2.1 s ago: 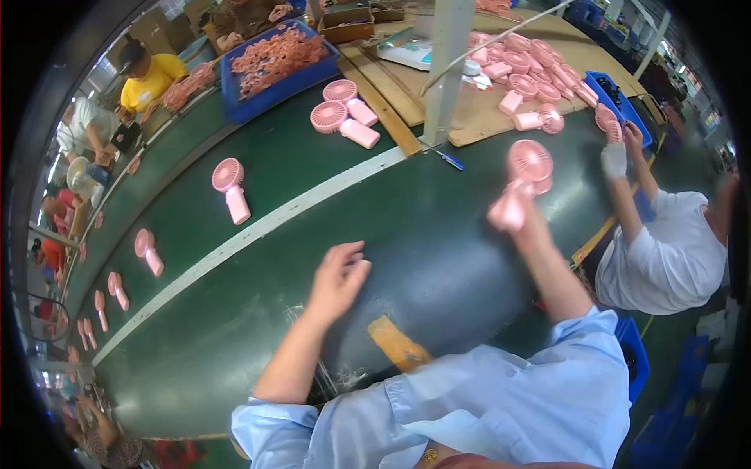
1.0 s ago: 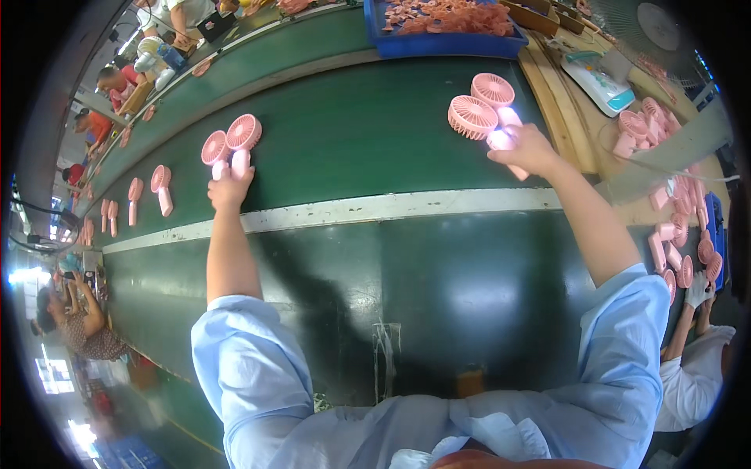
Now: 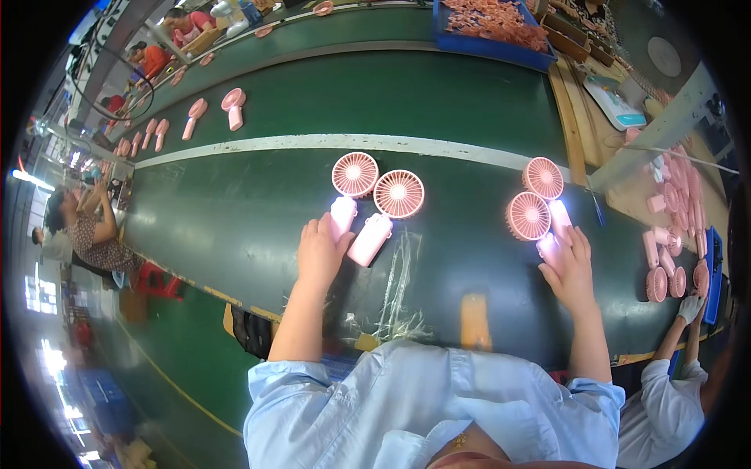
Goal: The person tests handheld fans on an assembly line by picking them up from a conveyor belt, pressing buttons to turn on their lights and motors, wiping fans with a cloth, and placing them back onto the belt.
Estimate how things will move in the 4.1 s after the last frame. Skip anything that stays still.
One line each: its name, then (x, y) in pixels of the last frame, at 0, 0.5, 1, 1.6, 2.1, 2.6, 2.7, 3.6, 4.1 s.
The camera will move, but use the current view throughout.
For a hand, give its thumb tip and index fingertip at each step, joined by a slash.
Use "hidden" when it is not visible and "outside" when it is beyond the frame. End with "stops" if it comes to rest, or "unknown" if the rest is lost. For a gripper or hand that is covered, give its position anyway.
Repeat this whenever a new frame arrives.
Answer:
pink handheld fan: (536, 229) (552, 244) stops
pink handheld fan: (349, 192) (333, 196) (539, 251) (516, 250) (516, 242) (523, 235) (524, 236) (474, 212) (481, 216)
left hand: (348, 237)/(326, 214) (333, 227)/(312, 215) (479, 274)/(488, 237) (457, 247)/(465, 235) (468, 268)/(479, 252) (467, 284)/(481, 250) (465, 280)/(479, 249) (448, 235)/(461, 226) (452, 247)/(451, 228)
right hand: (547, 268)/(561, 236) (524, 276)/(532, 254) (504, 227)/(482, 221) (483, 240)/(471, 232) (487, 232)/(471, 232) (492, 228)/(475, 228) (490, 229)/(474, 228) (476, 269)/(475, 250) (469, 266)/(470, 252)

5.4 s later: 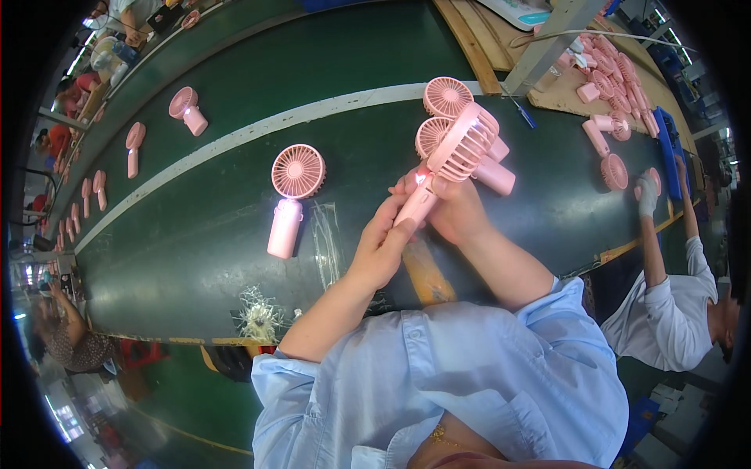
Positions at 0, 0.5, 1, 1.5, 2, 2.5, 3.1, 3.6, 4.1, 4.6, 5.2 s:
pink handheld fan: (479, 165) (479, 165) (479, 165) (479, 165) (479, 165) (463, 153) (447, 134) (426, 145) (430, 149) (434, 150) (440, 145)
pink handheld fan: (446, 166) (442, 168) (446, 165) (418, 167) (392, 176) (344, 176) (329, 172) (350, 172) stops
left hand: (408, 223)/(418, 197) (393, 200)/(416, 198) (426, 242)/(421, 200) (414, 231)/(394, 189) (374, 212)/(379, 201) (338, 205)/(320, 191) (358, 191)/(357, 178) (365, 199)/(366, 186) stops
right hand: (436, 181)/(419, 173) (435, 182)/(417, 177) (446, 174)/(423, 170) (407, 192)/(397, 177) (392, 193)/(377, 206) (476, 187)/(476, 155) (430, 171)/(430, 160) (428, 180)/(418, 173) (433, 186)/(422, 177) (435, 187)/(424, 175) (438, 178)/(426, 173)

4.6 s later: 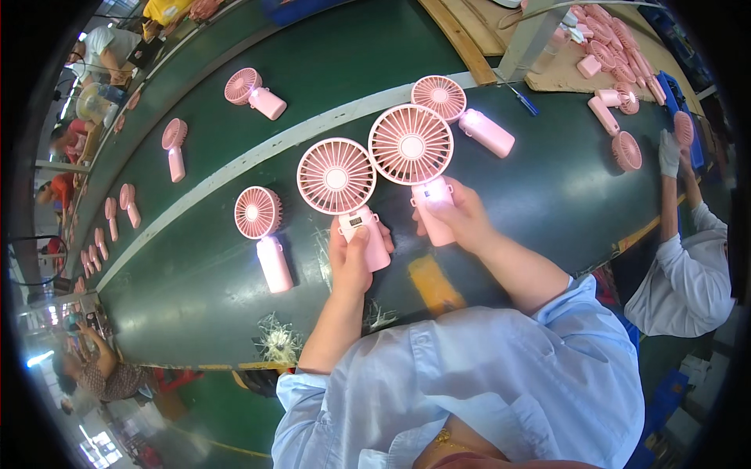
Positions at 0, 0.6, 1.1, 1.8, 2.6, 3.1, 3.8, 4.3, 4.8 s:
pink handheld fan: (420, 170) (426, 163) (418, 211) (439, 188) (554, 101) hidden hidden hidden hidden
pink handheld fan: (346, 200) (340, 201) (384, 207) (400, 189) (532, 95) hidden hidden hidden hidden
pink handheld fan: (253, 94) (253, 94) (253, 94) (253, 94) (253, 94) (253, 94) (329, 51) (402, 128) (417, 197)
pink handheld fan: (175, 148) (175, 148) (175, 148) (175, 148) (175, 148) (175, 148) (217, 109) (173, 234) (303, 261)
left hand: (362, 228)/(364, 212) (358, 227)/(359, 211) (347, 209)/(401, 203) (368, 220)/(411, 225) (377, 249)/(383, 258) (231, 178)/(241, 181) (235, 120)/(217, 127) (284, 226)/(281, 211) (356, 224)/(361, 207)
right hand: (430, 203)/(418, 190) (433, 192)/(420, 187) (434, 220)/(402, 220) (447, 197)/(409, 191) (537, 111)/(524, 108) (550, 63)/(543, 64) (340, 75)/(351, 62) (408, 174)/(402, 155) (435, 198)/(418, 189)

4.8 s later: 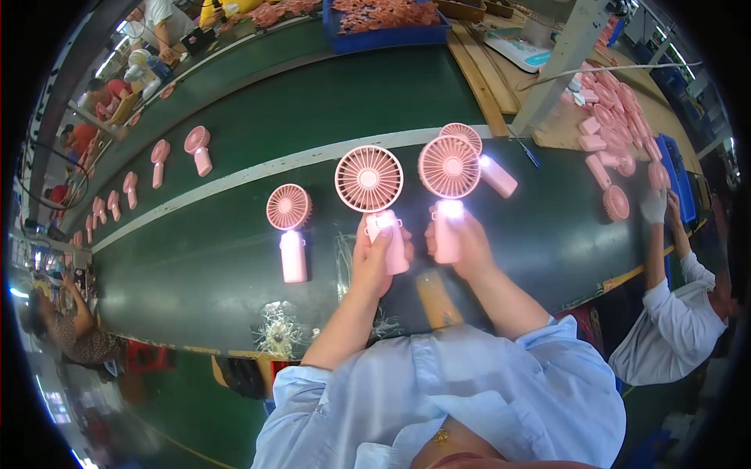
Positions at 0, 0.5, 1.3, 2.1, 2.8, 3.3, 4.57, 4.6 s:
pink handheld fan: (448, 195) (444, 191) (443, 191) (440, 193) (442, 213) (452, 214) (618, 172) (618, 172)
pink handheld fan: (374, 205) (399, 192) (391, 188) (401, 185) (411, 204) (419, 199) (464, 172) (462, 171)
left hand: (384, 226)/(389, 215) (388, 233)/(392, 224) (390, 234)/(392, 224) (385, 235)/(387, 224) (378, 217)/(430, 228) (388, 231)/(423, 235) (360, 219)/(401, 218) (359, 217)/(400, 216)
right hand: (451, 216)/(437, 209) (444, 219)/(435, 216) (445, 219)/(436, 214) (440, 221)/(431, 215) (446, 232)/(418, 223) (449, 241)/(427, 218) (567, 140)/(588, 132) (558, 135)/(579, 125)

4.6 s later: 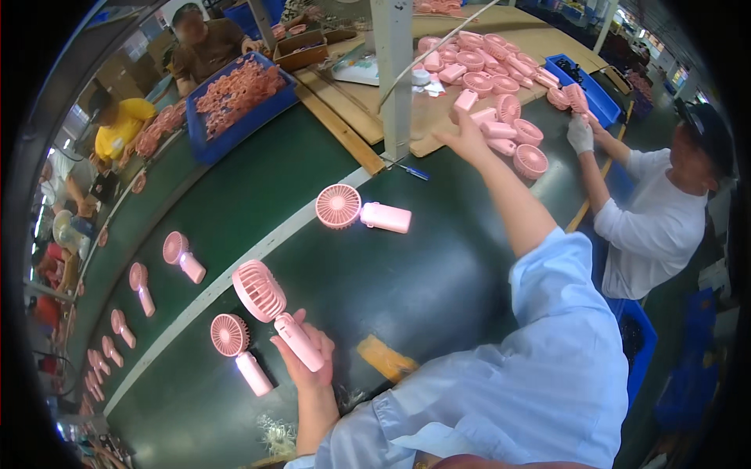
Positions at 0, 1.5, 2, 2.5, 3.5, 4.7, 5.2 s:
pink handheld fan: (277, 313) (256, 315) (264, 314) (257, 317) (282, 298) (270, 303) (482, 137)
white wiping cloth: (427, 82) (307, 332) (309, 328) (303, 326) (332, 323) (429, 84) (429, 84)
left hand: (269, 338)/(304, 317) (262, 335)/(268, 328) (267, 334)/(276, 328) (248, 339)/(267, 328) (286, 320)/(292, 311) (284, 332)/(286, 317) (320, 344)/(317, 324)
right hand: (434, 135)/(454, 108) (348, 329)/(309, 306) (349, 325)/(311, 306) (345, 320)/(308, 295) (367, 324)/(337, 299) (405, 196)/(407, 186) (486, 143)/(466, 152)

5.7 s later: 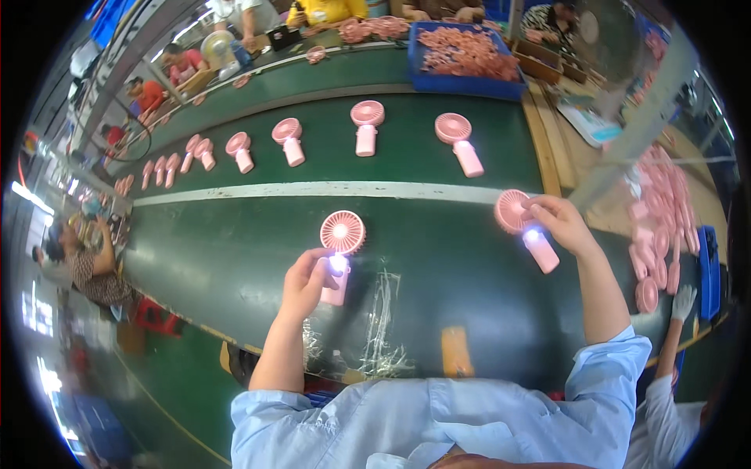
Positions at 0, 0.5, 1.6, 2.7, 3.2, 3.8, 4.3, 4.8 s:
pink handheld fan: (458, 143) (454, 137) (481, 232) stops
pink handheld fan: (366, 127) (366, 126) (434, 271) (501, 341) (478, 349) (527, 285) (474, 291) (421, 300)
pink handheld fan: (289, 141) (289, 141) (384, 257) (369, 250) (369, 254) (362, 260) (349, 247) (354, 254)
left hand: (323, 262)/(329, 253) (372, 151)/(361, 153) (384, 303)/(383, 283) (364, 285)/(367, 260) (338, 275)/(361, 263) (342, 305)/(339, 268) (341, 279)/(332, 256) (407, 314)/(416, 293)
right hand: (532, 207)/(525, 207) (455, 168)/(465, 156) (423, 274)/(419, 262) (434, 344)/(437, 317) (447, 342)/(448, 320) (528, 305)/(520, 302) (487, 322)/(493, 290) (485, 261)/(500, 238)

